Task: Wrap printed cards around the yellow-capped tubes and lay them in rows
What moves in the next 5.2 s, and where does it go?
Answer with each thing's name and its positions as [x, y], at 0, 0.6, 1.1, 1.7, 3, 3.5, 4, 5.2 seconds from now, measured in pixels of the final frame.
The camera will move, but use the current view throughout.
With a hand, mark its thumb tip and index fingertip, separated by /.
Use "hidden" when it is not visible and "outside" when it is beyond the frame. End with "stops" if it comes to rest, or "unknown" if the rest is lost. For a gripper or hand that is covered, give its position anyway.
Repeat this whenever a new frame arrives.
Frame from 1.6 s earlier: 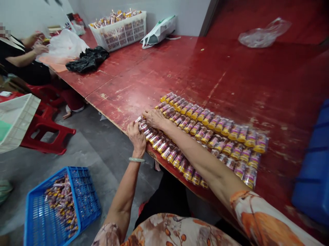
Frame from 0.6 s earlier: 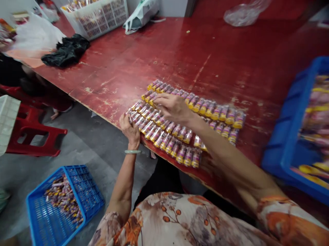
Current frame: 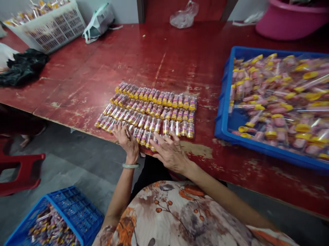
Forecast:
stack of printed cards: hidden hidden [176, 152] [183, 148] [182, 157] [180, 160] [175, 150] [181, 158]
yellow-capped pink tube: hidden hidden hidden [213, 152] [205, 142] [199, 148] [211, 177] [197, 163]
left hand: [127, 130]/[129, 126] [128, 130]/[129, 125] [183, 151]/[185, 149] [199, 153]/[192, 146] [198, 163]/[191, 159] [197, 169]/[190, 166] [188, 150]/[184, 148] [199, 165]/[192, 156]
right hand: [155, 155]/[150, 142] [152, 153]/[148, 138] [249, 120]/[251, 124] [208, 155]/[207, 150] [208, 140]/[212, 131] [199, 145]/[198, 136] [212, 179]/[219, 174] [204, 173]/[205, 164]

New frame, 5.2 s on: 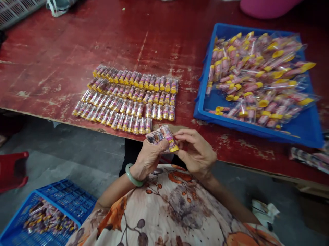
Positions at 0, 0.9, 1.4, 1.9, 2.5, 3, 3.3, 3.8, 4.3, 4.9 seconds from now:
stack of printed cards: [156, 137] [157, 137] [153, 138] [136, 137] [92, 128] [110, 127] [140, 125] [171, 122] [170, 125] [160, 128]
yellow-capped pink tube: [170, 139] [170, 139] [165, 138] [147, 136] [108, 95] hidden hidden hidden hidden hidden
yellow-capped pink tube: [223, 109] [223, 109] [223, 109] [223, 109] [223, 109] [223, 109] [216, 115] [202, 127] [195, 136] [189, 143]
left hand: [169, 140]/[167, 135] [172, 141]/[172, 136] [167, 140]/[166, 135] [146, 138]/[148, 133] [94, 119]/[102, 121] [115, 124]/[116, 122] [149, 128]/[147, 126] [190, 127]/[178, 118] [184, 128]/[175, 125] [170, 123]/[165, 124]
right hand: [176, 148]/[175, 139] [178, 145]/[172, 145] [173, 145]/[167, 142] [157, 144]/[150, 140] [103, 88]/[108, 88] [125, 77]/[126, 79] [219, 92]/[222, 92] [214, 121]/[210, 119] [197, 130]/[195, 127] [196, 145]/[200, 139]

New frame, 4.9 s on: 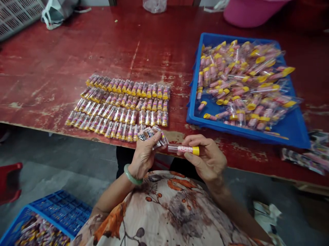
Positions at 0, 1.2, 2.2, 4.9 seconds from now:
stack of printed cards: [152, 136] [146, 137] [155, 145] [132, 143]
yellow-capped pink tube: [184, 150] [163, 142] [171, 141] hidden
left hand: [161, 132]/[158, 132] [158, 135]/[158, 133] [170, 147]/[167, 143] [145, 152]/[139, 124]
right hand: [187, 153]/[191, 147] [169, 165]/[170, 154] [176, 152]/[173, 156] unknown

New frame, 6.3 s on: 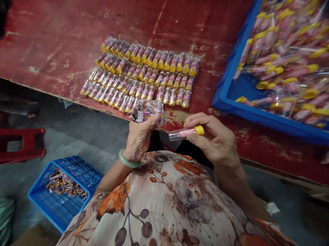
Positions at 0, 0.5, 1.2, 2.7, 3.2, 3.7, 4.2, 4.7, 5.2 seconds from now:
stack of printed cards: [147, 111] [156, 117] [158, 116] [164, 116] [170, 125] [173, 127] [174, 127] [171, 124] [151, 119]
yellow-capped pink tube: [187, 133] [198, 142] [190, 133] [180, 122] [187, 125] [188, 125] [189, 124] [185, 124] [168, 120]
left hand: [161, 114]/[154, 107] [166, 116]/[164, 116] [170, 113]/[169, 112] [179, 118]/[175, 114] [192, 130]/[185, 126] [195, 132]/[188, 127] [196, 132]/[189, 126] [188, 130]/[186, 128] [159, 116]/[166, 124]
right hand: [188, 135]/[189, 129] [196, 145]/[203, 139] [186, 141]/[200, 141] [185, 138]/[191, 132] [196, 135]/[195, 135] [197, 136]/[195, 140] [196, 137]/[195, 138] [192, 139]/[192, 137] [166, 115]/[169, 103]

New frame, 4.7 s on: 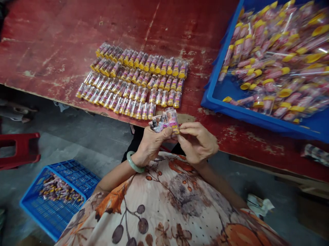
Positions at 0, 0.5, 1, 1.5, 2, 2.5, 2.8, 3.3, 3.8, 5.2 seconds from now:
stack of printed cards: [160, 122] [142, 118] [109, 110] [112, 109] [153, 109] [172, 103] [168, 104] [163, 107] [159, 109] [165, 115]
yellow-capped pink tube: [173, 122] [158, 119] [118, 81] hidden hidden hidden hidden hidden hidden hidden
yellow-capped pink tube: hidden hidden hidden hidden hidden hidden [230, 107] [193, 115] [175, 111] [181, 117]
left hand: [175, 127]/[175, 126] [148, 115]/[156, 123] [110, 103]/[117, 105] [115, 103]/[121, 104] [163, 110]/[158, 104] [187, 105]/[178, 100] [178, 99]/[173, 101] [170, 99]/[169, 103] [171, 103]/[169, 107] [181, 116]/[177, 120]
right hand: [180, 136]/[180, 134] [156, 114]/[159, 103] [116, 74]/[121, 73] [118, 75]/[126, 81] [170, 101]/[168, 104] [248, 85]/[258, 93] [223, 111]/[232, 97] [188, 119]/[197, 113] [174, 124]/[185, 109] [188, 128]/[185, 128]

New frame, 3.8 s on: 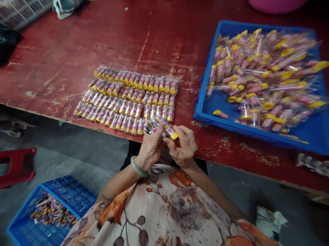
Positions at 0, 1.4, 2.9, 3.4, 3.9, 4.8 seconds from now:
stack of printed cards: [153, 127] [158, 134] [105, 123] [117, 124] [151, 127] [148, 129]
yellow-capped pink tube: [168, 129] [173, 136] [121, 96] hidden hidden hidden
yellow-capped pink tube: [222, 114] [222, 114] [222, 114] [222, 114] [210, 122] [182, 140]
left hand: [163, 122]/[162, 124] [172, 137]/[170, 138] [105, 116]/[117, 118] [123, 122]/[127, 120] [162, 130]/[157, 124] [157, 129]/[154, 122]
right hand: [168, 141]/[176, 128] [180, 146]/[177, 147] [119, 93]/[126, 95] [143, 84]/[144, 85] unknown

